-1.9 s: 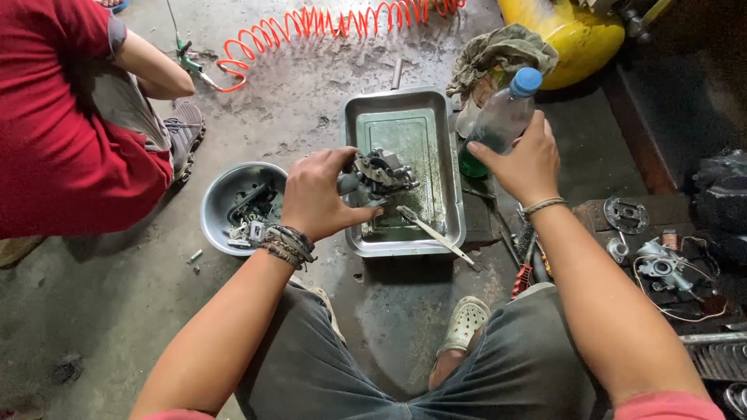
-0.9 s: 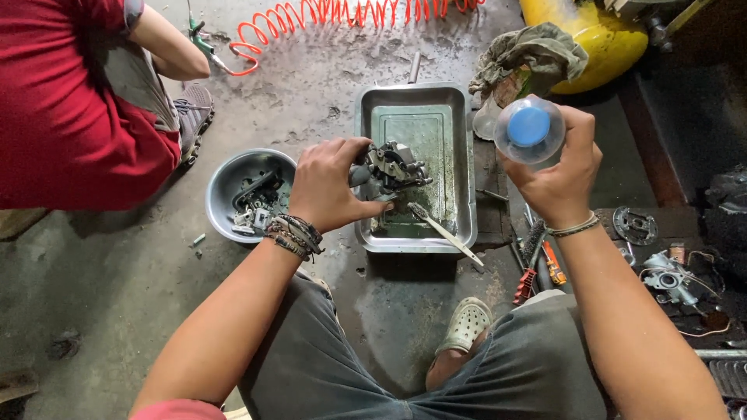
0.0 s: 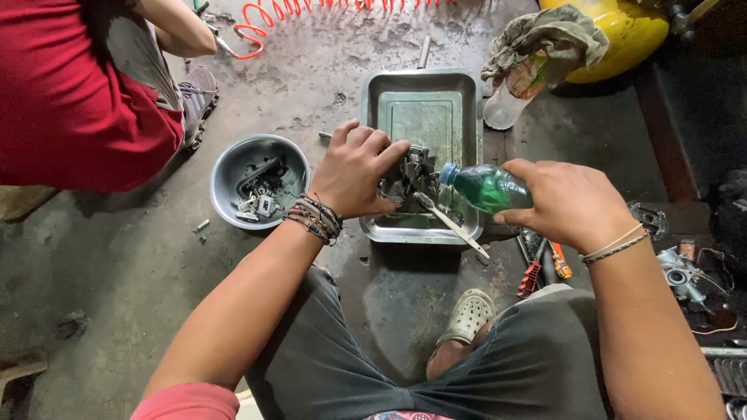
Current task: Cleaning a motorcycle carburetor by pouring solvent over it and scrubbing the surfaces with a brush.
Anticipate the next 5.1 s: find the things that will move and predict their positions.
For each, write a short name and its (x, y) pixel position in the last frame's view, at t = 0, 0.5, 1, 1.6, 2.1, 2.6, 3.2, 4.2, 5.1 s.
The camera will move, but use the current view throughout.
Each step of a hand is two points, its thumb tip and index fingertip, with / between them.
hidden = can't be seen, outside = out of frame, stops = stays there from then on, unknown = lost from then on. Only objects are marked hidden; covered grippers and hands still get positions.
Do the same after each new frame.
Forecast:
grey metal carburetor: (410, 173) (410, 169) (402, 158) (399, 153) (397, 151) (396, 151) (400, 158) (408, 159) (418, 175)
left hand: (395, 208)/(406, 145) (395, 205)/(399, 138) (394, 194)/(385, 128) (391, 190)/(381, 126) (391, 188)/(376, 126) (402, 179)/(368, 129) (407, 179)/(369, 132) (374, 173)/(405, 147) (395, 166)/(419, 168)
right hand: (497, 221)/(509, 173) (501, 222)/(513, 175) (504, 224)/(513, 178) (506, 223)/(519, 181) (505, 228)/(518, 180) (503, 224)/(517, 181) (494, 229)/(506, 181) (501, 237)/(513, 188) (513, 227)/(525, 180)

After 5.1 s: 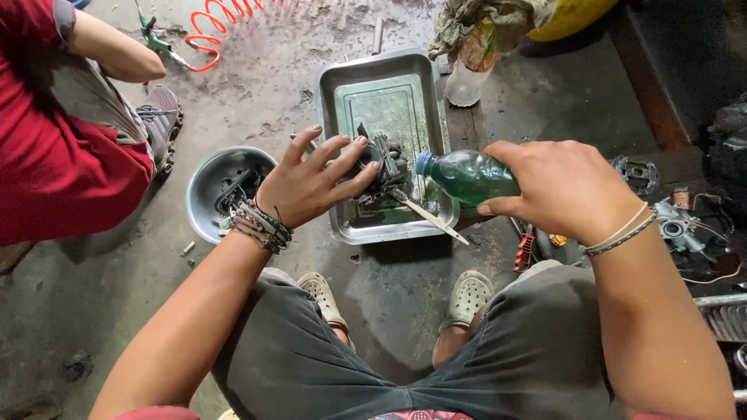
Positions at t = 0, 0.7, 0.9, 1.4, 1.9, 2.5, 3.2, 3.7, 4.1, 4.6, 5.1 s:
grey metal carburetor: (377, 171) (379, 172) (381, 172) (381, 175) (379, 173) (375, 171) (371, 167) (367, 156) (361, 155) stops
plastic solvent bottle with blue cap: (494, 182) (495, 189) (496, 188) (499, 188) (495, 196) (490, 196) (490, 197) (494, 194) (496, 192) (493, 193) (500, 187)
left hand: (352, 166)/(376, 164) (350, 165)/(373, 164) (351, 166)/(374, 163) (355, 170)/(373, 166) (352, 167)/(366, 162) (338, 192)/(369, 155) (346, 193)/(363, 145) (363, 187)/(339, 129) (359, 183)/(331, 130) (354, 160)/(334, 150) (344, 161)/(330, 149)
right hand: (485, 211)/(492, 159) (484, 220)/(494, 170) (486, 219)/(498, 169) (488, 219)/(500, 168) (481, 228)/(490, 177) (478, 229)/(488, 176) (478, 228)/(487, 176) (482, 222)/(492, 172) (486, 218)/(497, 171) (484, 220)/(492, 172) (492, 213)/(499, 161)

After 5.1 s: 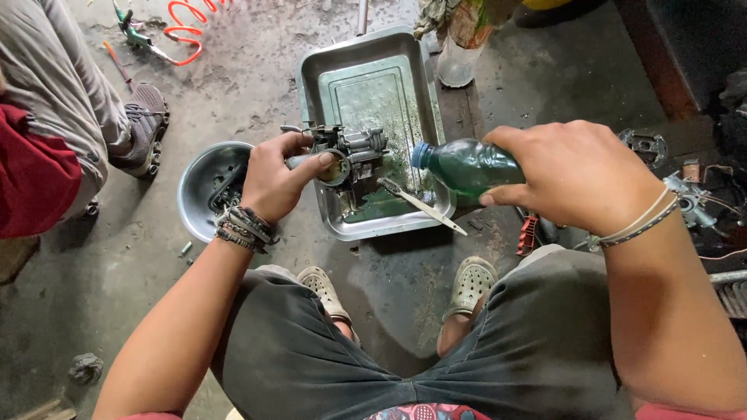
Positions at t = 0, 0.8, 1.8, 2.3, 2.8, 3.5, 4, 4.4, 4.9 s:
grey metal carburetor: (347, 152) (338, 144) (342, 133) (338, 127) (335, 122) (348, 125) (349, 127) (351, 129) (343, 119)
plastic solvent bottle with blue cap: (496, 173) (495, 178) (488, 179) (484, 184) stops
left hand: (329, 154)/(315, 141) (313, 140)/(307, 164) (313, 123)/(315, 157) (295, 115)/(313, 108) (294, 108)/(318, 115) (317, 116)/(329, 152) (331, 126)/(332, 140) (342, 132)/(317, 127) (316, 112)/(309, 152)
right hand: (489, 201)/(495, 145) (486, 207)/(496, 155) (482, 210)/(491, 159) (474, 215)/(488, 165) (476, 215)/(490, 165) (472, 213)/(481, 156) stops

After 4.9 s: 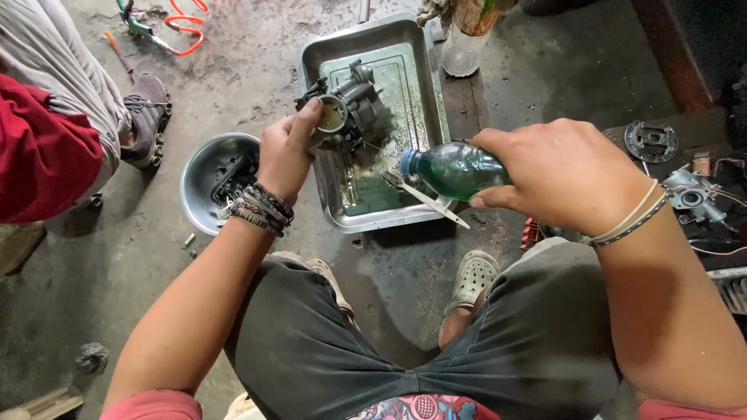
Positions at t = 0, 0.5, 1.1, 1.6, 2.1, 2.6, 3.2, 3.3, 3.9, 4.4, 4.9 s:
grey metal carburetor: (344, 110) (343, 102) (349, 91) (340, 81) (339, 81) (348, 81) stops
plastic solvent bottle with blue cap: (486, 175) (488, 174) (488, 167) (475, 192) (479, 205) (482, 201) (486, 203) (486, 202) (486, 205) stops
left hand: (316, 101)/(310, 143) (307, 94)/(331, 95) (312, 91)/(320, 84) (310, 81)/(337, 85) (309, 80)/(344, 96) (316, 85)/(335, 102) (334, 88)/(317, 100) (335, 88)/(311, 99) (326, 84)/(332, 106) stops
right hand: (476, 207)/(486, 149) (479, 202)/(486, 143) (477, 196)/(488, 139) (439, 197)/(463, 161) (437, 194)/(458, 181) (441, 187)/(452, 178) (447, 183)/(450, 184) (446, 181)/(453, 178) (444, 191)/(464, 173) (444, 191)/(466, 157) (441, 196)/(462, 177)

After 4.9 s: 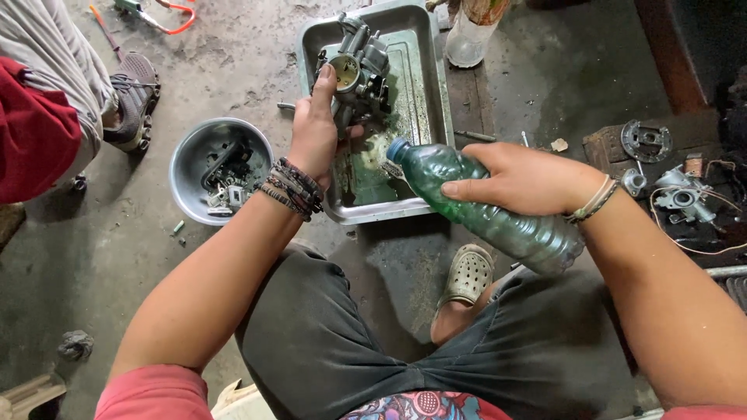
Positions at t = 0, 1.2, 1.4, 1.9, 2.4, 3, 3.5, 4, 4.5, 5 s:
grey metal carburetor: (355, 70) (356, 72) (355, 73) (360, 76) (360, 75) (357, 83) (368, 102) (380, 109) (380, 111) (376, 113)
plastic solvent bottle with blue cap: (487, 204) (496, 191) (486, 199) (477, 206) (486, 199) (501, 197) (507, 204) (497, 206) (494, 202) (491, 208)
left hand: (329, 69)/(334, 87) (332, 69)/(336, 96) (328, 70)/(342, 79) (335, 71)/(354, 88) (334, 70)/(348, 94) (348, 92)/(316, 76) (374, 140)/(337, 68) (382, 156)/(368, 81) (377, 152)/(373, 84) (377, 148)/(356, 62)
right hand: (445, 188)/(464, 170) (453, 171)/(484, 178) (445, 185)/(476, 184) (436, 194)/(465, 186) (442, 186)/(475, 186) (463, 185)/(480, 136) (469, 196)/(478, 174) (455, 196)/(469, 164) (459, 183)/(468, 168) (455, 189)/(466, 175)

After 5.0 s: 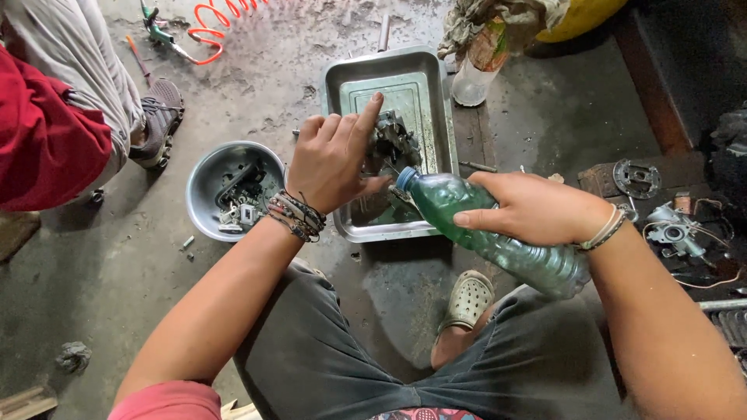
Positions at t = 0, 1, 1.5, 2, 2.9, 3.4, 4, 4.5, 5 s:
grey metal carburetor: (391, 142) (384, 137) (378, 155) (381, 161) (379, 155) stops
plastic solvent bottle with blue cap: (494, 231) (504, 225) (512, 240) (504, 232) (497, 230) (488, 223) (487, 221) (486, 224) (483, 234)
left hand: (389, 173)/(377, 98) (389, 178)/(350, 93) (368, 198)/(372, 147) (368, 200)/(378, 158) (384, 191)/(373, 122) (385, 184)/(367, 106) (386, 187)/(375, 106) (389, 185)/(372, 101) (384, 179)/(365, 93)
right hand: (461, 212)/(471, 201) (471, 213)/(482, 173) (478, 227)/(487, 189) (470, 220)/(478, 181) (463, 215)/(475, 195) (457, 204)/(465, 186) (455, 203)/(465, 193) (453, 201)/(469, 193) (443, 223)/(460, 198)

